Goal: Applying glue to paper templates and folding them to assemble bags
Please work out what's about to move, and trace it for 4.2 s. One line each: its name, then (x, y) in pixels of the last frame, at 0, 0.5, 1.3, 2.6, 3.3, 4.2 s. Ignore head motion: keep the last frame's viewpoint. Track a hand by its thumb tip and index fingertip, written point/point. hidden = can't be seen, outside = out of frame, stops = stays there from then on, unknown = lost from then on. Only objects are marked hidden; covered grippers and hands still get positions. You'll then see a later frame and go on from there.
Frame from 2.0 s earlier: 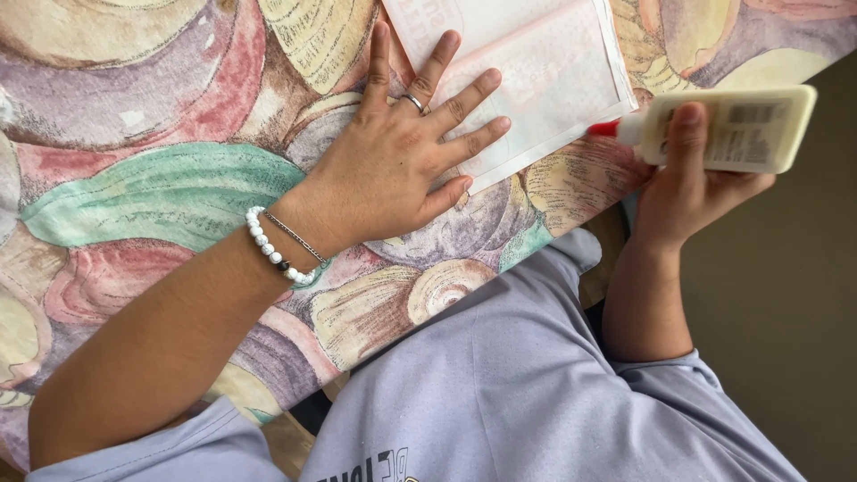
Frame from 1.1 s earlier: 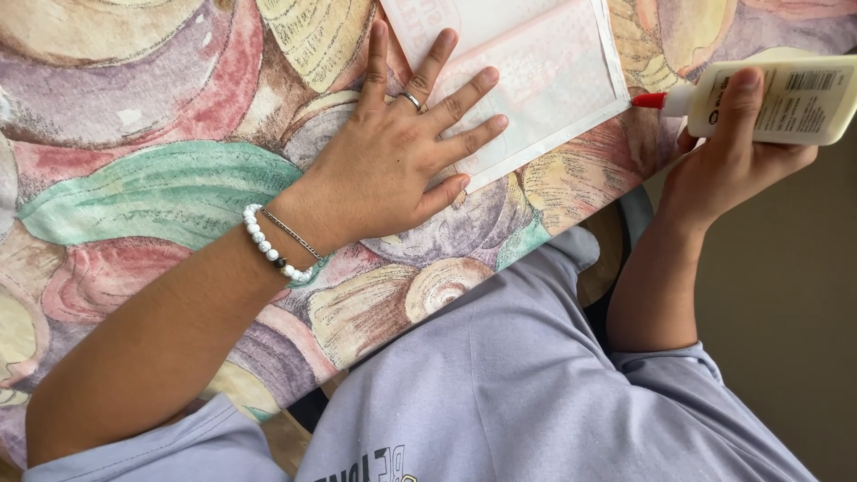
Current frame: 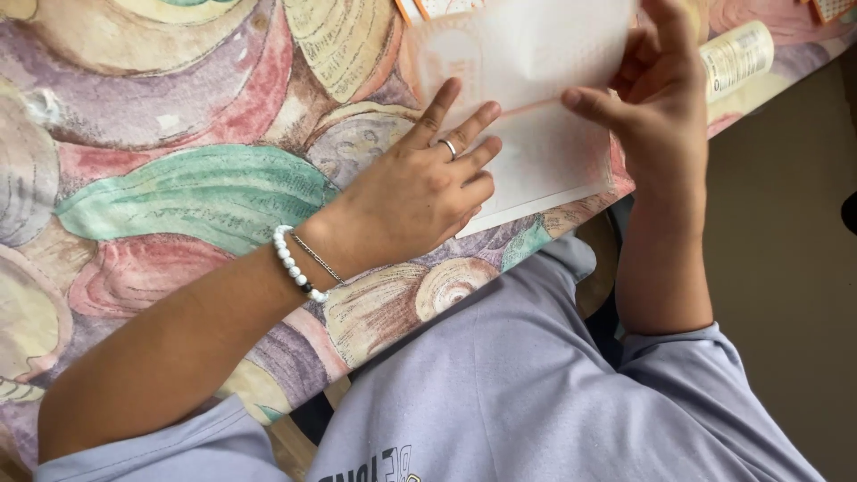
orange and white paper bag template: (525, 104) (519, 179) (535, 111) (528, 149) (534, 152) (544, 153)
left hand: (480, 204)/(471, 188) (418, 42)/(448, 92) (473, 128)/(465, 143) (438, 101)/(443, 74) (460, 104)/(458, 84) (455, 98)/(449, 85)
right hand: (562, 100)/outside (604, 154)/(587, 126) (665, 86)/outside (564, 193)/(640, 19) (618, 137)/(670, 45) (626, 114)/(688, 42)

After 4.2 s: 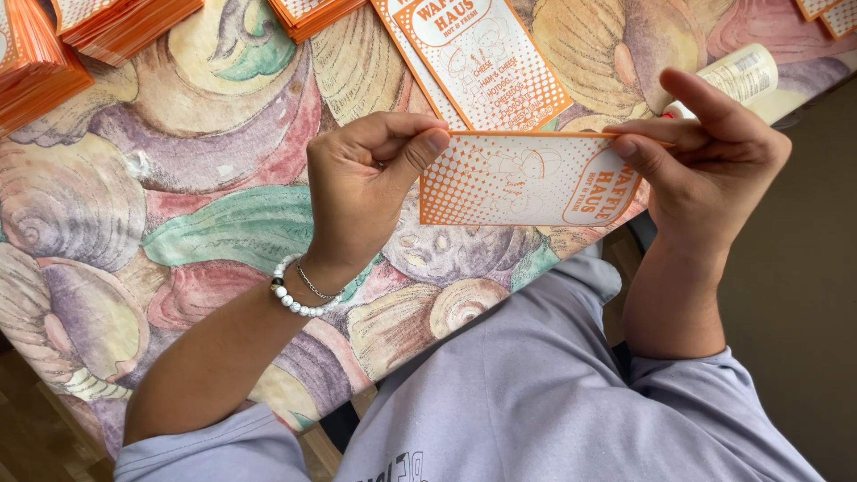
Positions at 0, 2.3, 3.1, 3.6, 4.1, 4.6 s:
orange and white paper bag template: (529, 178) outside outside outside stops
orange and white paper bag template: (485, 60) (485, 60) (485, 60) (485, 60) (418, 90) (427, 145)
left hand: (445, 136)/(441, 125) (503, 239)/(516, 184) (500, 240)/(516, 189) (491, 213)/(487, 138) (358, 109)/(359, 98) (419, 161)/(388, 177)
right hand: (615, 137)/(667, 70) outside outside (518, 129)/(572, 65) (471, 207)/(429, 177) (494, 233)/(506, 119)

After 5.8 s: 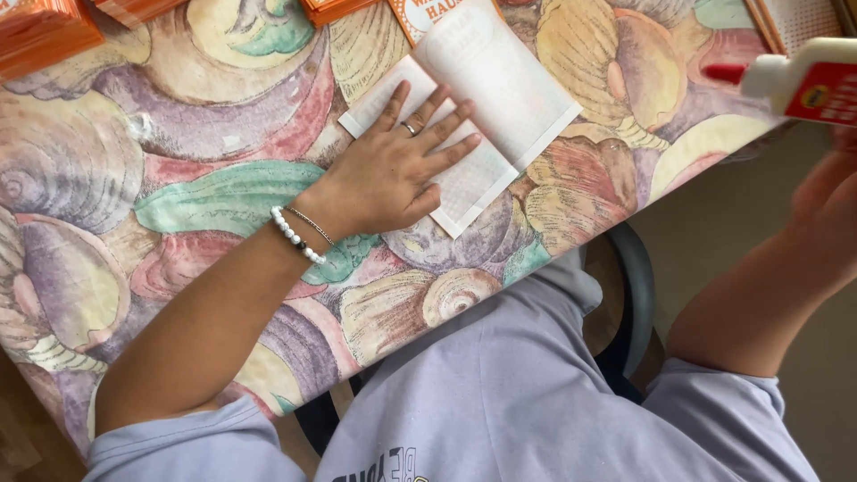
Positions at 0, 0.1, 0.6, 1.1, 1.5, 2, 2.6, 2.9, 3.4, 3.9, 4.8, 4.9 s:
white glue bottle with red nozzle: (748, 114) (753, 115) (559, 165) (564, 198) (573, 187) (566, 197) (582, 173) (556, 192) (593, 167) (606, 153) (724, 141) (728, 147)
left hand: (442, 187)/(484, 137) (451, 192)/(490, 156) (457, 207)/(492, 162) (456, 221)/(492, 168) (456, 221)/(491, 170) (457, 222)/(491, 168) (457, 222)/(492, 166) (458, 222)/(492, 165) (457, 220)/(493, 164) (457, 221)/(491, 164) (458, 187)/(502, 124) (492, 173)/(519, 103)

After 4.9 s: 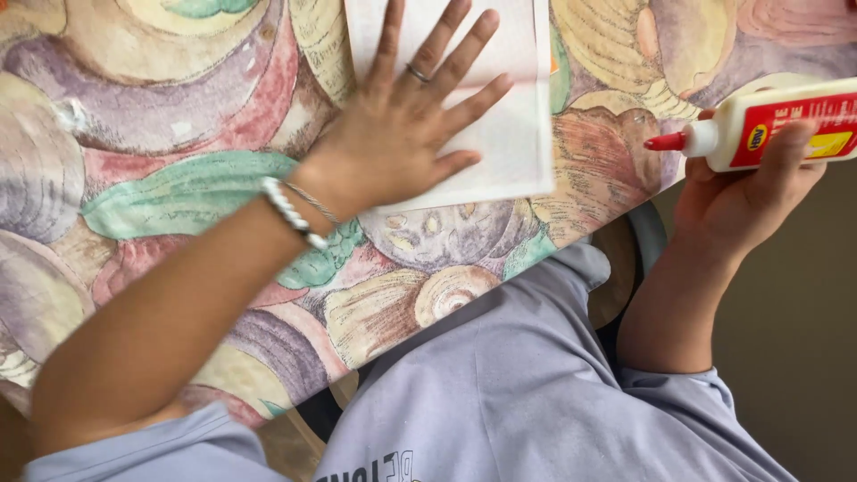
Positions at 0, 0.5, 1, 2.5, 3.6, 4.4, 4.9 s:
white glue bottle with red nozzle: (774, 127) (618, 181) (603, 184) (681, 159) (697, 159) (754, 88) (767, 85)
orange and white paper bag template: (455, 87) (504, 77) (504, 90) (501, 84) (504, 84) (492, 102) (544, 150)
left hand: (484, 161)/(518, 72) (485, 194)/(518, 145) (471, 196)/(508, 151) (467, 195)/(508, 150) (466, 195)/(506, 150) (470, 209)/(496, 178) (476, 232)/(483, 205)
right hand: (802, 127)/(774, 98) (570, 171)/(602, 156) (554, 171)/(591, 164) (639, 140)/(712, 164) (667, 136)/(745, 140) (752, 56)/outside (563, 104)/(600, 83)

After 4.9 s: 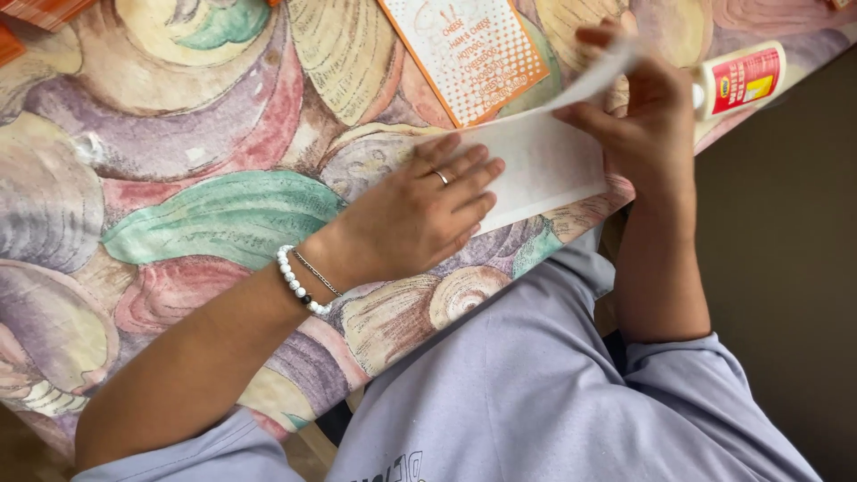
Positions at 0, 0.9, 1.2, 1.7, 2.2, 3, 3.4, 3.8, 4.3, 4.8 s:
orange and white paper bag template: (542, 150) (571, 179) (563, 140) (565, 169) (572, 197) (535, 164) (553, 144) (561, 156) (540, 185) (526, 189)
left hand: (484, 233)/(488, 206) (481, 193)/(506, 203) (478, 182)/(472, 203) (527, 143)/(537, 114) (521, 152)/(539, 134) (473, 120)/(466, 45) (464, 94)/(450, 118) (470, 108)/(467, 110) (475, 256)/(478, 181) (454, 269)/(463, 193)
right hand: (557, 105)/(590, 84) (712, 147)/(614, 57) (584, 134)/(654, 29) (606, 156)/(748, 35) (605, 175)/(647, 100) (567, 194)/(633, 72) (623, 138)/(711, 59) (647, 117)/(699, 76) (554, 141)/(552, 124) (572, 143)/(566, 119)

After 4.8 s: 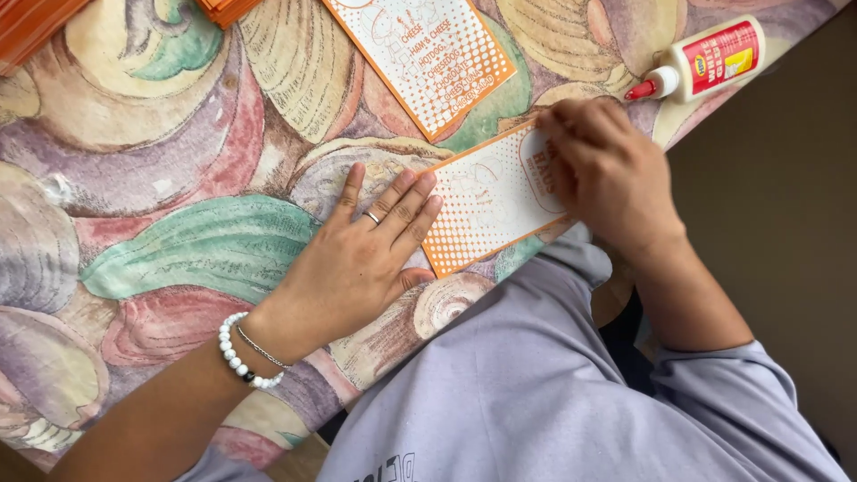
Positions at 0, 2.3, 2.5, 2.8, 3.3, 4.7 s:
white glue bottle with red nozzle: (711, 60) (711, 60) (711, 60) (711, 60) (711, 60) (732, 57)
orange and white paper bag template: (493, 198) hidden hidden outside stops
orange and white paper bag template: (426, 56) (426, 56) (426, 56) (426, 56) (385, 81) (395, 89)
left hand: (436, 278)/(440, 201) (472, 298)/(496, 247) (456, 234)/(457, 182) (461, 196)/(443, 120) (331, 129)/(333, 110) (416, 197)/(434, 115)

